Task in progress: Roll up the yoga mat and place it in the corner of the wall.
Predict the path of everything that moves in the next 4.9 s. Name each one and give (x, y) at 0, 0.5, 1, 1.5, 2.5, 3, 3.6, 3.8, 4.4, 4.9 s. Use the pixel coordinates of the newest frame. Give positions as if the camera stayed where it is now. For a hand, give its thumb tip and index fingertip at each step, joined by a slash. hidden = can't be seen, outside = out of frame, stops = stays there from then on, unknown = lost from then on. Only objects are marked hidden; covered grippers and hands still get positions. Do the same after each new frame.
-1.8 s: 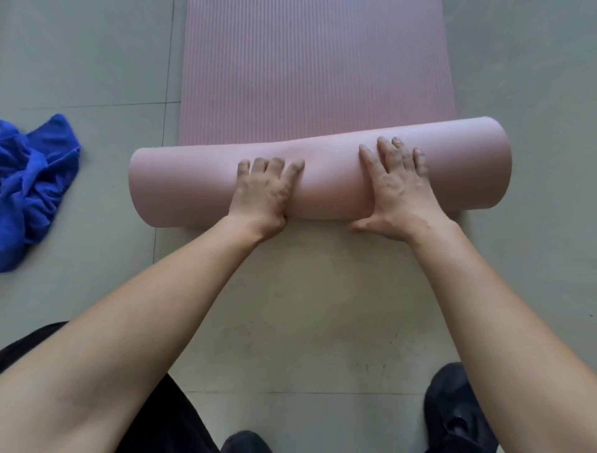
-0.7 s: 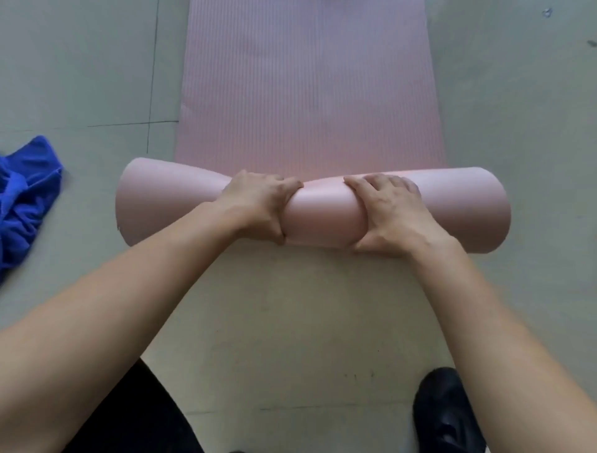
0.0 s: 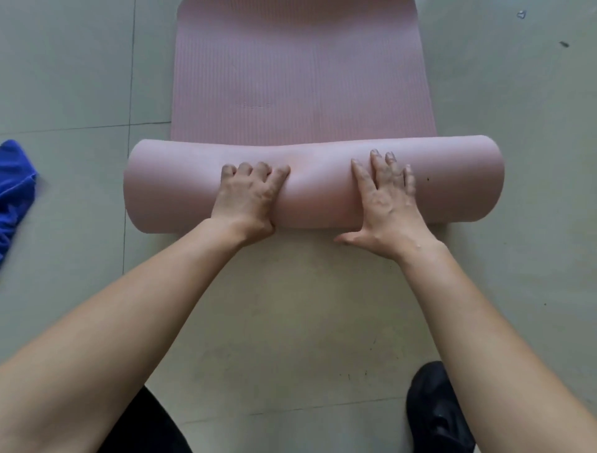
pink yoga mat: (313, 168) (304, 194) (303, 198) (296, 187) (283, 186) (348, 121) hidden hidden hidden hidden
left hand: (270, 224)/(283, 168) (263, 204)/(276, 151) (280, 248)/(288, 188) (272, 243)/(272, 149) (301, 173)/(282, 140) (306, 25)/(299, 51) unknown
right hand: (333, 237)/(359, 155) (342, 211)/(357, 146) (335, 256)/(353, 164) (325, 189)/(352, 141) (403, 166)/(386, 179) (419, 119)/(435, 127) unknown

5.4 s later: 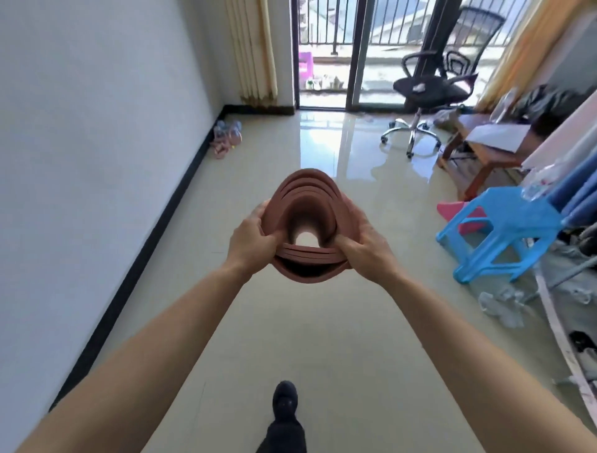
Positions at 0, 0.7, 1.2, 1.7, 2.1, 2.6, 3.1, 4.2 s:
pink yoga mat: (309, 225) (314, 37) (299, 6) outside outside (226, 11) (220, 46) (217, 18)
left hand: (284, 233)/(281, 205) (301, 37)/(295, 18) (288, 14)/outside outside outside (223, 12)/(217, 13) (216, 46)/(213, 46) (192, 5)/(184, 4)
right hand: (336, 239)/(343, 192) (333, 45)/(333, 11) (313, 12)/outside outside outside (234, 16)/(227, 10) (226, 43)/(219, 40) (197, 7)/(193, 7)

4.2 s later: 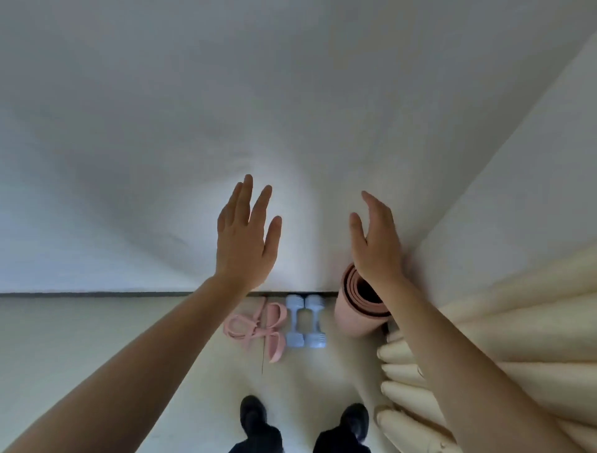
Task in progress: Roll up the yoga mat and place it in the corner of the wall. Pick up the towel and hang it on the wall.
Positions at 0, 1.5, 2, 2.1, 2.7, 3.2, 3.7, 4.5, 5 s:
right hand: (356, 215)/(365, 195) outside outside outside outside outside outside outside outside

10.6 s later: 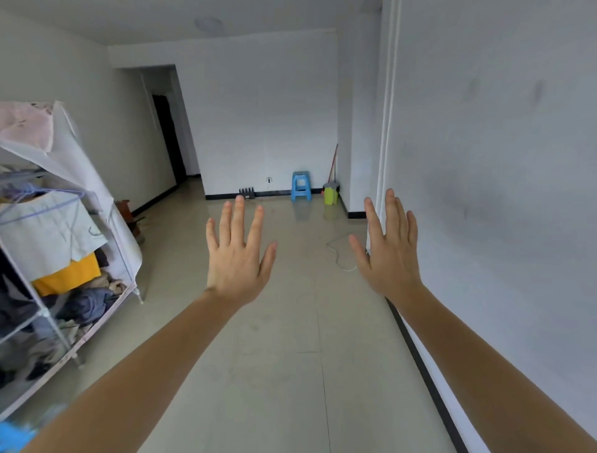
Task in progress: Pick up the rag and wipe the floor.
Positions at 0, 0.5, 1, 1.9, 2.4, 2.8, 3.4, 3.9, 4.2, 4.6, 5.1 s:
left hand: (272, 242)/(257, 212) (267, 190)/(257, 175) (273, 162)/(268, 153) (272, 145)/(269, 139) (285, 138)/(283, 134) (284, 134)/(282, 130) (285, 134)/(283, 132) (290, 134)/(289, 133) (289, 140)/(288, 140) (293, 152)/(293, 151) (294, 174)/(296, 174)
right hand: (355, 234)/(370, 201) (304, 192)/(311, 174) (301, 164)/(306, 151) (288, 148)/(290, 141) (296, 141)/(299, 134) (295, 138)/(298, 131) (295, 136)/(297, 132) (298, 137)/(301, 134) (297, 143)/(299, 138) (300, 153)/(302, 151) (300, 175)/(300, 175)

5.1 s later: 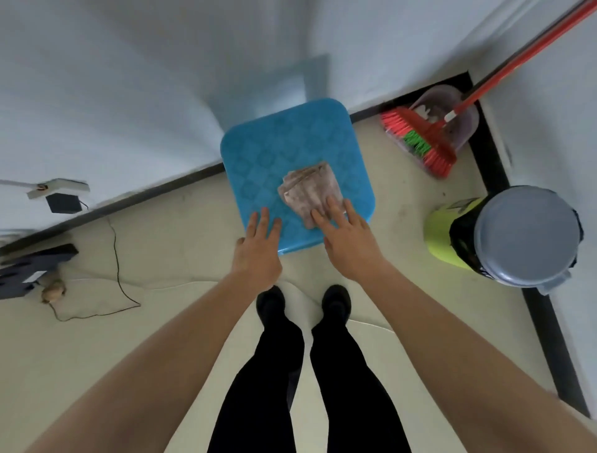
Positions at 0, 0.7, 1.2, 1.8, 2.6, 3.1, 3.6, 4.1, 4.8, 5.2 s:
small grey-brown rag: (311, 192) hidden hidden hidden hidden hidden hidden hidden outside outside

